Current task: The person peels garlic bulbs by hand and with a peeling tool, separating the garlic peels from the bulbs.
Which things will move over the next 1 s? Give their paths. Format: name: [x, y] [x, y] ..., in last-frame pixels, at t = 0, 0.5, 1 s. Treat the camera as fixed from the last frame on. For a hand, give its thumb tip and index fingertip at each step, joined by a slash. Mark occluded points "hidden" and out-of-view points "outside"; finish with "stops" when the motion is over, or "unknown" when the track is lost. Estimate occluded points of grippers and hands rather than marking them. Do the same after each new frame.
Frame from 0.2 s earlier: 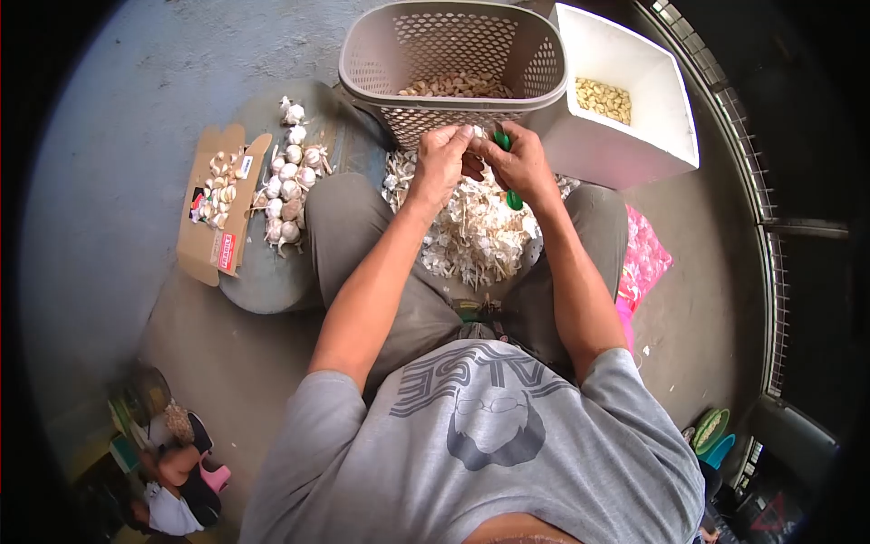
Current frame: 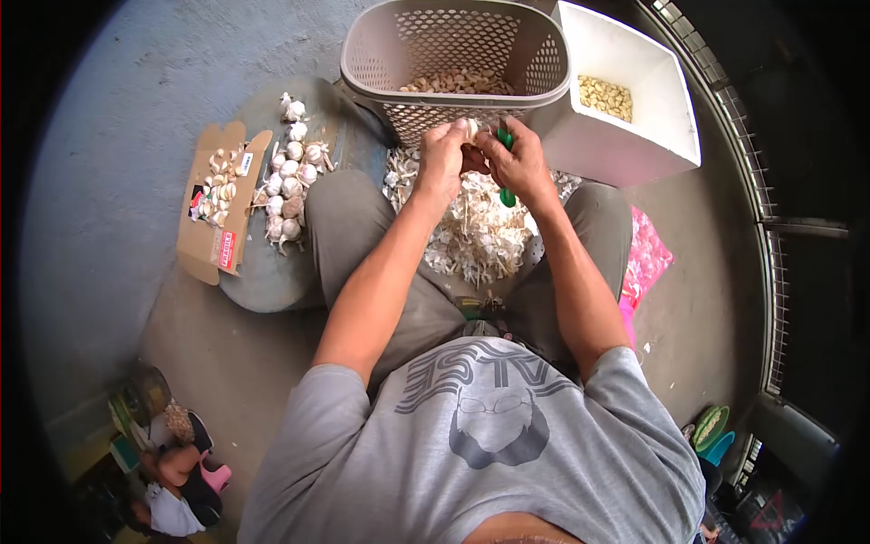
small white garlic bulb: [470, 129] [475, 120] [457, 109]
left hand: [465, 121]/[481, 132] [472, 114]/[484, 123] [450, 103]/[458, 101]
right hand: [478, 135]/[494, 142] [491, 131]/[490, 129] [467, 109]/[472, 111]

